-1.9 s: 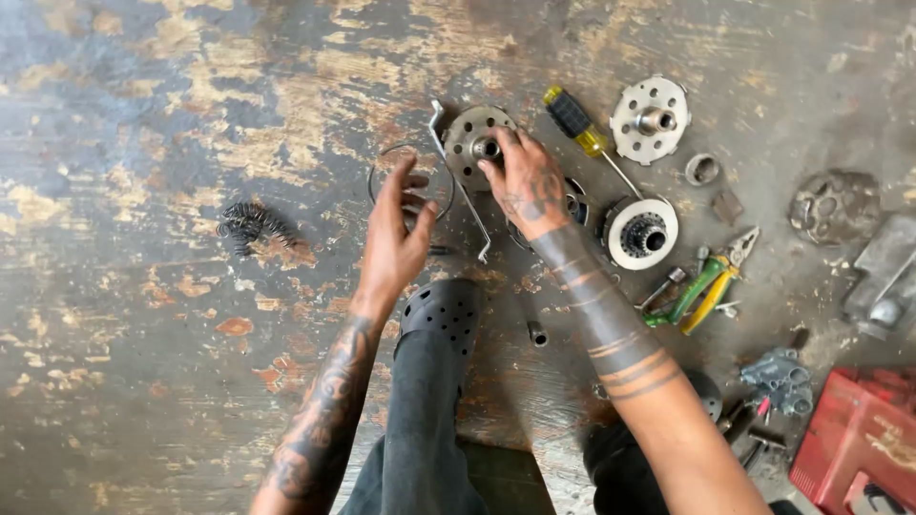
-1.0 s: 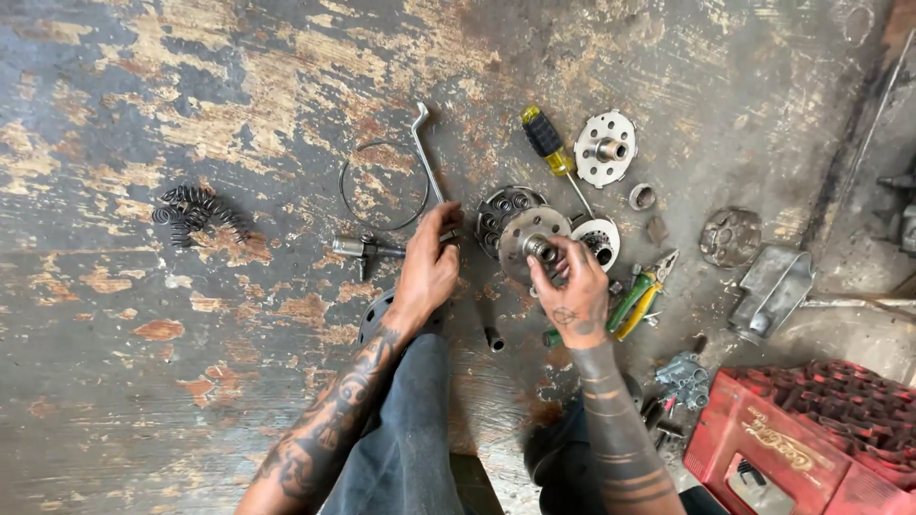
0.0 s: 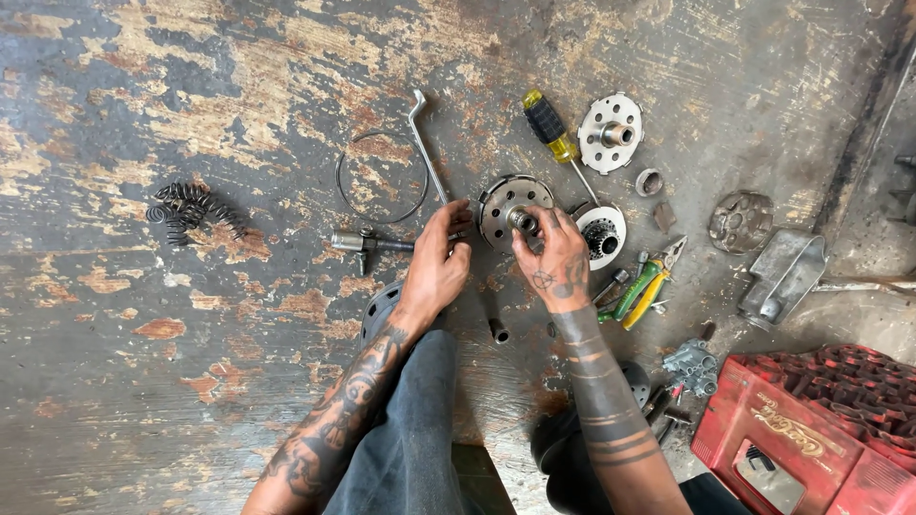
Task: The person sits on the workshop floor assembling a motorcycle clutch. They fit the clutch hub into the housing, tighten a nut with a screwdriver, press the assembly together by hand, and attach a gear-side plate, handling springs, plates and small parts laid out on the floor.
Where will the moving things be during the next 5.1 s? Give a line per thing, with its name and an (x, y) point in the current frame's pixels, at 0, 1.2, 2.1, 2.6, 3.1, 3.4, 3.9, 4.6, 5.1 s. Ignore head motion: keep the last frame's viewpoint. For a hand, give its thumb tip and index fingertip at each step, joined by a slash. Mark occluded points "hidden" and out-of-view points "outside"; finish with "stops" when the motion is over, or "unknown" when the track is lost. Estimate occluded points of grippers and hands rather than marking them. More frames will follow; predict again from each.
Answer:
perforated clutch hub plate with splined shaft: (515, 215) (511, 217) (512, 217) (511, 222) (537, 250) (731, 416) hidden outside outside
clutch housing with springs: (512, 209) (512, 209) (512, 209) (507, 222) (519, 244) (662, 363) outside outside outside
left hand: (456, 247)/(465, 200) (459, 245)/(466, 201) (456, 245)/(461, 199) (453, 250)/(457, 203) (464, 192)/(515, 209) (586, 312)/(650, 311) unknown
right hand: (518, 233)/(527, 211) (499, 257)/(524, 165) (497, 254)/(524, 187) (497, 259)/(523, 193) (517, 308)/(598, 200) (691, 513)/outside unknown

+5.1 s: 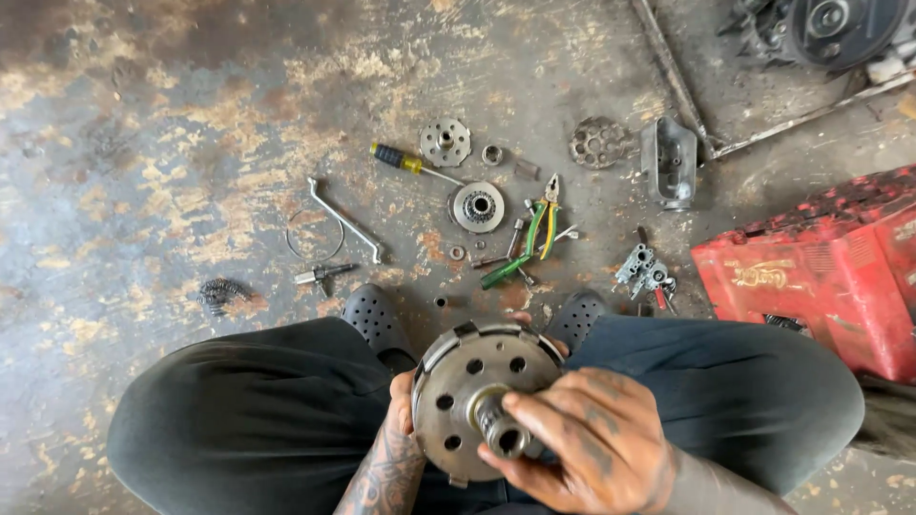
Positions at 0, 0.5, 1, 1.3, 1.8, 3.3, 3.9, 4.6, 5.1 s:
perforated clutch hub plate with splined shaft: (487, 406) (513, 483) (519, 436) (518, 405) (511, 398) (494, 395) (486, 332) (484, 346) (526, 301)
clutch housing with springs: (484, 389) (487, 376) (475, 343) (489, 352) (502, 372) (495, 392) (485, 333) (479, 348) (517, 302)
left hand: (416, 345)/(506, 285) (408, 401)/(403, 408) (413, 396)/(434, 371) (427, 396)/(463, 340) (442, 433)/(488, 286) (417, 382)/(492, 297) (412, 392)/(482, 278) (412, 368)/(485, 306) (370, 256)/(457, 212)
right hand: (489, 441)/(515, 396) (531, 480)/(554, 490) (518, 457)/(547, 423) (518, 427)/(550, 387) (508, 424)/(536, 384) (566, 431)/(612, 320) (559, 407)/(596, 230) (521, 434)/(439, 305) (534, 363)/(536, 215)

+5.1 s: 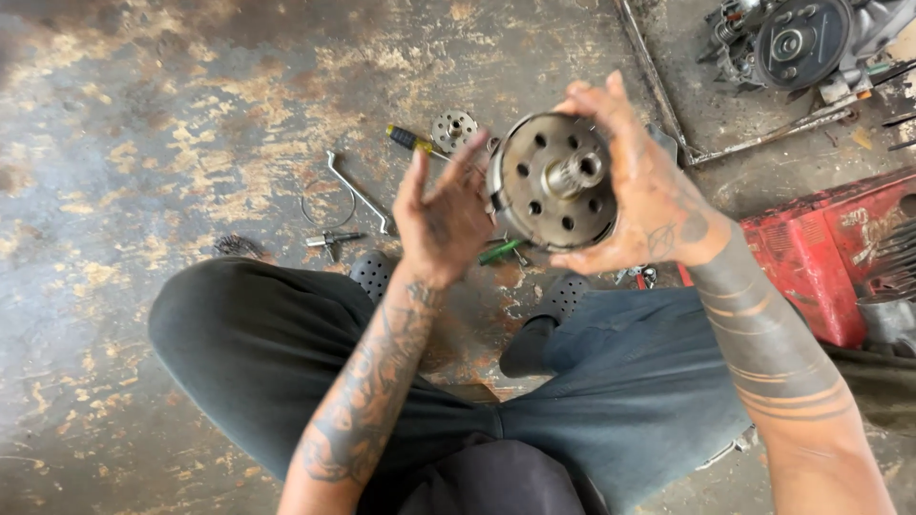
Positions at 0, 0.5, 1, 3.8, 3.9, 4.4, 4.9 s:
perforated clutch hub plate with splined shaft: (558, 180) (642, 128) (659, 116) (599, 97) (607, 95) (609, 67) (657, 74)
clutch housing with springs: (550, 183) (633, 131) (649, 120) (595, 101) (602, 99) (603, 69) (634, 76)
threaded clutch compressor bolt: (332, 239) (332, 239) (332, 239) (332, 239) (327, 222) (335, 229) (390, 65)
left hand: (418, 152)/(491, 131) (444, 184)/(441, 176) (436, 255)/(440, 229) (308, 243)/(307, 215) (317, 247)/(311, 222) (333, 246)/(316, 247) (375, 89)/(370, 90)
right hand: (557, 250)/(578, 89) (612, 188)/(683, 72) (622, 174)/(703, 71) (562, 144)/(638, 52) (568, 146)/(647, 43) (570, 121)/(647, 21) (605, 142)/outside

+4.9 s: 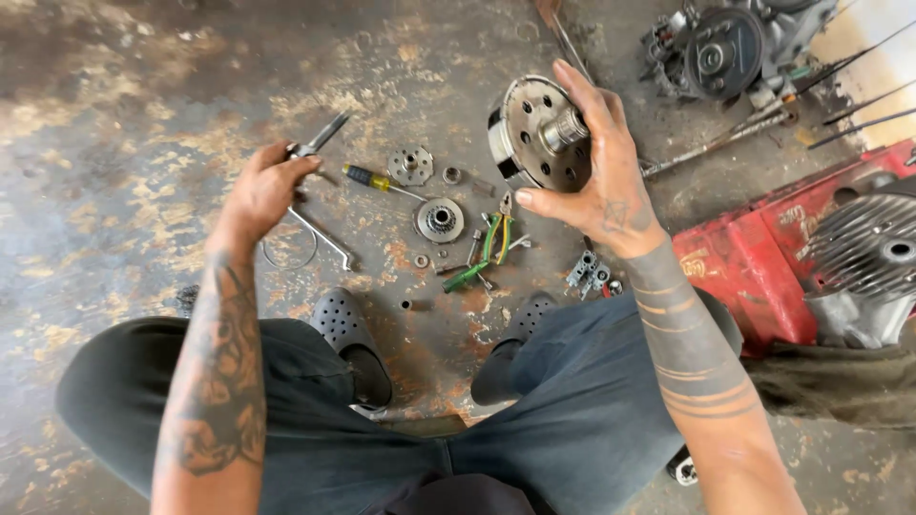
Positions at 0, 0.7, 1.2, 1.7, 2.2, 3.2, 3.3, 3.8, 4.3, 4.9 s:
perforated clutch hub plate with splined shaft: (550, 137) (558, 139) (486, 186) (412, 235) (422, 218) (408, 256) (405, 262) (398, 268) (397, 251) (288, 252)
clutch housing with springs: (530, 140) (532, 157) (462, 202) (389, 250) (396, 230) (401, 264) (399, 268) (394, 271) (395, 253) (286, 254)
threaded clutch compressor bolt: (315, 142) (437, 240) (421, 250) (384, 256) (339, 262) (415, 240) (415, 249) (408, 256) (374, 235) (295, 194)
left hand: (310, 159)/(309, 159) (431, 258)/(455, 233) (420, 257)/(444, 231) (389, 269)/(404, 214) (386, 264)/(401, 250) (338, 273)/(396, 231) (335, 277)/(399, 237) (323, 273)/(375, 235) (278, 277)/(322, 226) (269, 250)/(316, 190)
right hand: (515, 200)/(556, 70) (569, 217)/(538, 59) (496, 285)/(472, 98) (418, 330)/(385, 170) (426, 311)/(400, 148) (414, 352)/(351, 205) (402, 354)/(345, 199) (374, 394)/(356, 194) (444, 222)/(424, 122) (547, 189)/(548, 185)

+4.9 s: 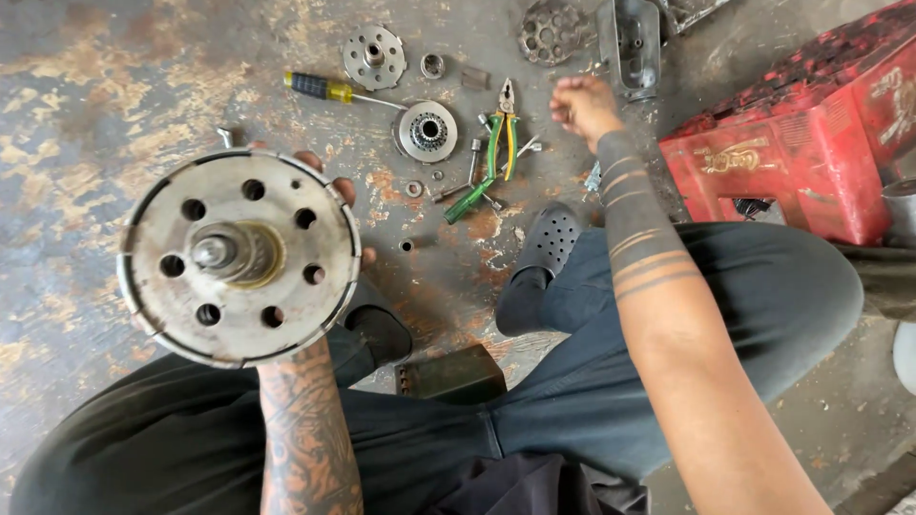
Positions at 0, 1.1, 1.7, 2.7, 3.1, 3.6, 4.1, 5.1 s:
perforated clutch hub plate with splined shaft: (240, 255) (312, 245) (415, 221) (412, 279) (421, 278) (435, 271) (438, 302) (455, 307)
clutch housing with springs: (239, 257) (308, 247) (401, 227) (390, 286) (401, 287) (417, 277) (416, 305) (434, 310)
threaded clutch compressor bolt: (213, 253) (300, 240) (443, 198) (394, 273) (373, 305) hidden hidden hidden
long steel sleeve nut: (408, 246) (420, 216) (300, 314) (198, 442) (318, 368) outside (351, 473) outside
left hand: (213, 260)/(259, 156) (302, 243)/(342, 201) (340, 266)/(381, 194) (354, 320)/(388, 241) (393, 341)/(395, 206) (375, 309)/(414, 231) (384, 343)/(409, 246) (389, 338)/(438, 263)
right hand: (557, 91)/(558, 85) (432, 248)/(430, 247) (477, 222)/(445, 193) (459, 282)/(458, 240) (466, 225)/(520, 273) (444, 269)/(482, 216) (541, 313)/(516, 262) (493, 335)/(553, 334)

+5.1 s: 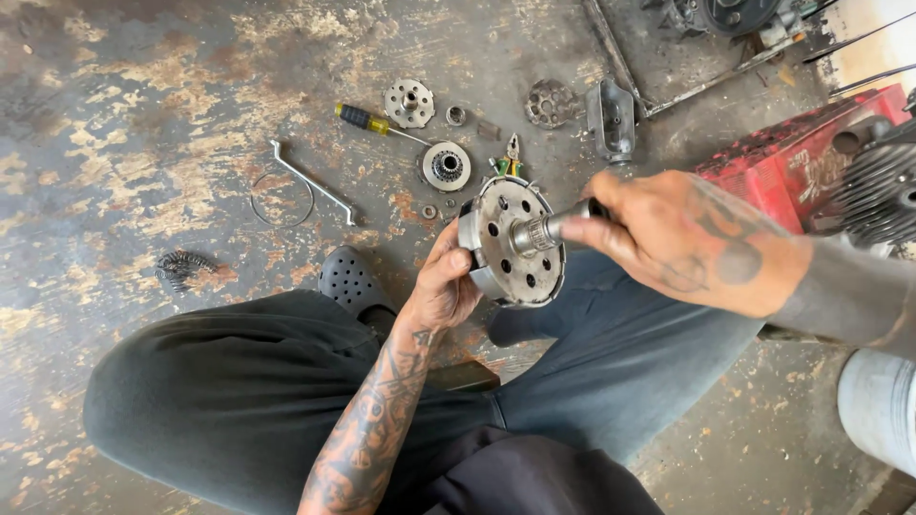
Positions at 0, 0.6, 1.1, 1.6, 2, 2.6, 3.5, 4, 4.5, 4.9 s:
perforated clutch hub plate with splined shaft: (520, 240) (517, 247) (527, 244) (548, 263) (556, 250) (546, 197) hidden hidden hidden hidden
clutch housing with springs: (501, 243) (499, 249) (510, 247) (527, 262) (535, 252) (526, 183) (492, 212) (469, 189) (353, 166) (340, 172)
threaded clutch compressor bolt: hidden hidden hidden (495, 262) (489, 249) (477, 153) (505, 255) (468, 223) (379, 198) (362, 208)
long steel sleeve nut: (575, 220) (569, 243) (564, 244) (605, 271) hidden hidden hidden hidden hidden hidden
left hand: (467, 259)/(501, 211) (463, 261)/(499, 212) (466, 245)/(501, 219) (521, 305)/(526, 202) (532, 265)/(506, 185) (528, 284)/(464, 146) (448, 225)/(480, 212) (433, 204)/(458, 181) (346, 198)/(328, 145) (334, 212)/(355, 209)
right hand: (571, 236)/(623, 228) (583, 263)/(572, 222) (603, 266)/(585, 234) (592, 255)/(607, 292) (601, 232)/(607, 222) (544, 228)/(569, 235) (568, 205)/(541, 164) (597, 154)/(563, 148) (505, 148)/(506, 147) (430, 137)/(429, 132)

